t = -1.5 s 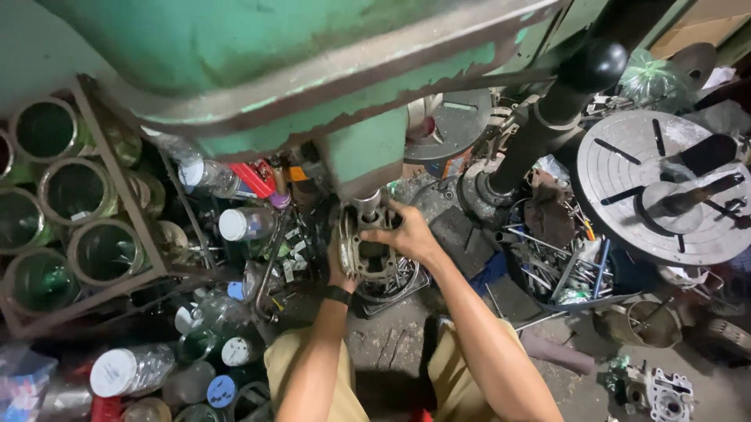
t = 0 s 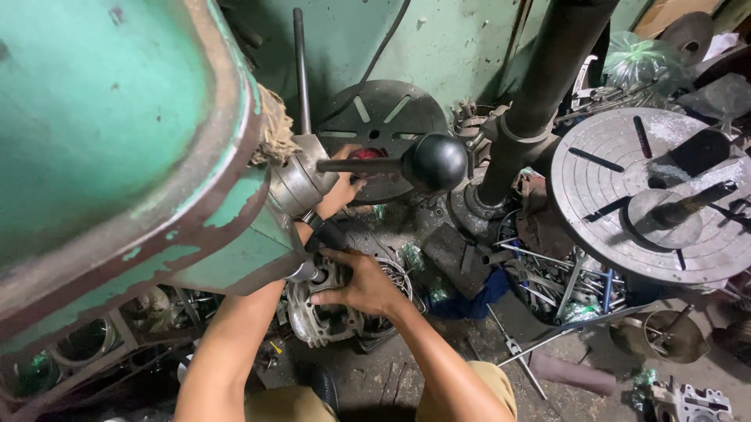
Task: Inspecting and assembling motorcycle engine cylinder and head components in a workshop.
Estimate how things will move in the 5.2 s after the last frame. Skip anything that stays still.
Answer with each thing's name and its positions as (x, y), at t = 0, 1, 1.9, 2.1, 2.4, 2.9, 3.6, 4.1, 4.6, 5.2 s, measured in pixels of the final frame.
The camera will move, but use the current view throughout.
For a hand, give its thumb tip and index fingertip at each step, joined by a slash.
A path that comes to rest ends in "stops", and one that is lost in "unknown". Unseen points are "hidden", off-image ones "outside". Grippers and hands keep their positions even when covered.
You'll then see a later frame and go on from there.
aluminium engine cylinder head: (322, 302) (338, 283) (337, 289) (337, 291) (337, 290) (338, 288) (339, 284) (342, 286) (341, 286) (337, 281)
left hand: (366, 183)/(360, 145) (308, 269)/(325, 253) (306, 264)/(328, 256) (306, 264)/(327, 257) (306, 264)/(327, 257) (306, 265)/(327, 254) (312, 267)/(323, 254) (310, 265)/(330, 258) stops
right hand: (316, 306)/(322, 252) (323, 286)/(338, 246) stops

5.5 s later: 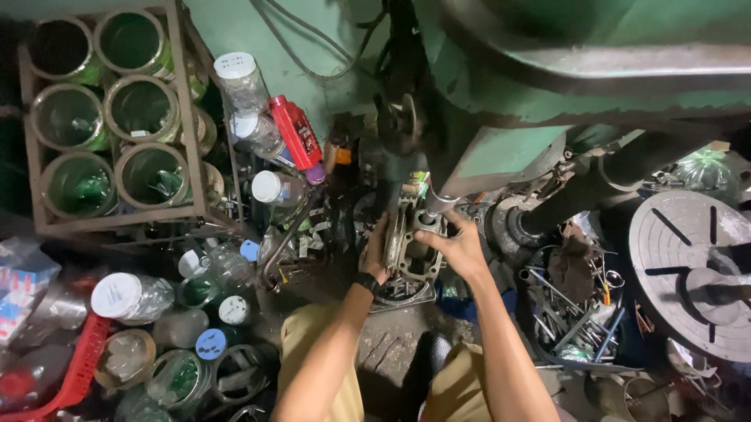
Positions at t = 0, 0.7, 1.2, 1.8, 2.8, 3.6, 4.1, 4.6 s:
left hand: (384, 216)/(402, 221) (384, 216)/(400, 214) (386, 212)/(405, 212) (385, 213)/(406, 212) (386, 213)/(408, 211) (382, 213)/(402, 213) (355, 134)/(339, 112) unknown
right hand: (418, 237)/(432, 210) (418, 236)/(434, 208) (420, 233)/(434, 208) (421, 232)/(435, 207) (426, 231)/(445, 204) (416, 233)/(428, 209) (414, 229)/(427, 200) (413, 219)/(428, 188)

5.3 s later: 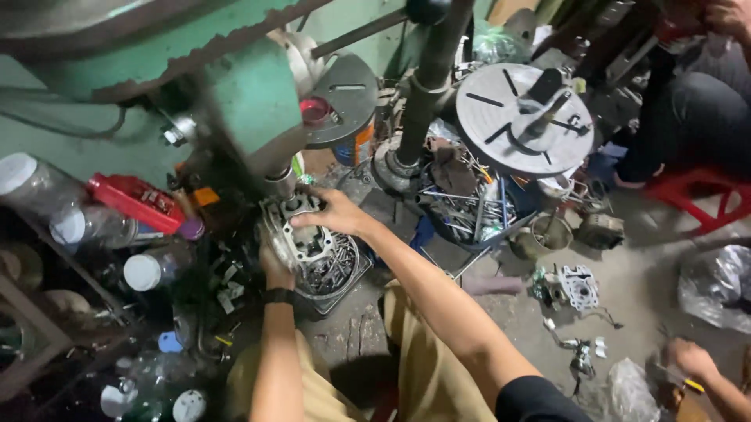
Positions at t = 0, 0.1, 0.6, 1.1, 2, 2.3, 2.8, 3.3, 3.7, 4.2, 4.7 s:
aluminium engine cylinder head: (298, 231) (297, 231) (249, 272) (273, 269) (289, 272) (296, 271) (314, 268) (313, 272) (299, 276) (303, 271) (313, 267)
steel combination wrench: hidden hidden (500, 247) (463, 260) (309, 314) (271, 344) (177, 251) (358, 295) (334, 300) (191, 315) (308, 362)
left hand: (261, 228)/(276, 213) (259, 229)/(272, 214) (286, 239)/(311, 236) (236, 270)/(257, 257) (243, 288)/(273, 261) (253, 295)/(268, 269) (258, 301)/(264, 284) (259, 288)/(286, 268) (248, 292)/(275, 266) (245, 305)/(273, 268) (263, 284)/(296, 267)
right hand: (295, 224)/(303, 187) (300, 220)/(308, 186) (460, 248)/(464, 251) (487, 224)/(487, 228) (326, 330)/(329, 349) (268, 355)/(270, 365) (182, 236)/(152, 240) (352, 321)/(363, 318) (321, 294)/(331, 312) (180, 309)/(167, 310) (311, 371)/(312, 388)

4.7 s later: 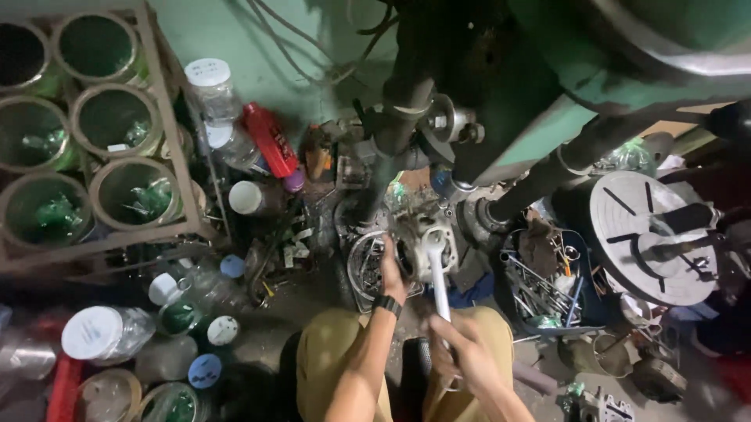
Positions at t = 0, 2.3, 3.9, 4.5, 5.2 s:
aluminium engine cylinder head: (425, 244) (291, 389) hidden hidden (118, 320)
small green plastic parts bag: hidden outside (24, 213) outside (178, 213)
left hand: (384, 236)/(405, 238) (287, 382)/(297, 348) unknown
right hand: (443, 313)/(436, 327) (392, 311)/(396, 284) (90, 225)/(67, 231) (24, 186)/(21, 159) (218, 197)/(217, 192)

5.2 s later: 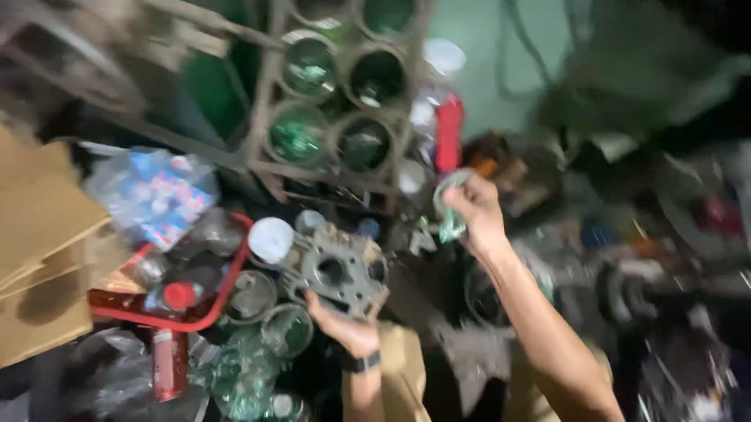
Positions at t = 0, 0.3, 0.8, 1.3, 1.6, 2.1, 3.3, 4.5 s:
aluminium engine cylinder head: (338, 273) (496, 315) (453, 328) (442, 322) (442, 322) (442, 322) (492, 357) outside
small green plastic parts bag: (451, 209) (569, 360) (513, 346) (531, 336) (537, 336) (536, 349) outside outside
left hand: (309, 294)/(318, 269) (485, 302)/(436, 259) (460, 336)/(433, 309) (475, 302)/(448, 291) (510, 325)/(511, 322) (505, 339)/(512, 331) (438, 342)/(450, 325) outside/(424, 362)
right hand: (449, 194)/(448, 188) (557, 334)/(546, 328) (516, 359)/(516, 344) (538, 341)/(535, 333) (536, 331)/(534, 322) (520, 345)/(516, 317) outside outside

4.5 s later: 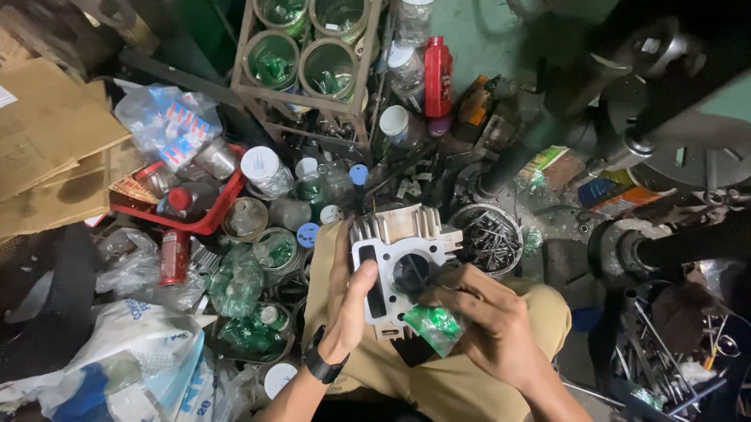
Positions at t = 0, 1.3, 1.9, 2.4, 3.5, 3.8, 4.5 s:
aluminium engine cylinder head: (401, 272) (411, 270) (427, 275) (445, 278) (441, 288) (438, 286) (446, 275)
small green plastic parts bag: (435, 326) (431, 293) (442, 307) (465, 309) (436, 305) (441, 295) (444, 295)
left hand: (370, 264)/(353, 216) (407, 263)/(368, 212) (437, 269)/(411, 220) (451, 268)/(428, 232) (448, 271)/(438, 244) (442, 265)/(437, 247) (450, 260)/(444, 245)
right hand: (457, 320)/(431, 292) (449, 304)/(429, 276) (462, 309)/(436, 283) (481, 311)/(457, 287) (467, 313)/(447, 300) (448, 293)/(449, 288) (457, 310)/(445, 303)

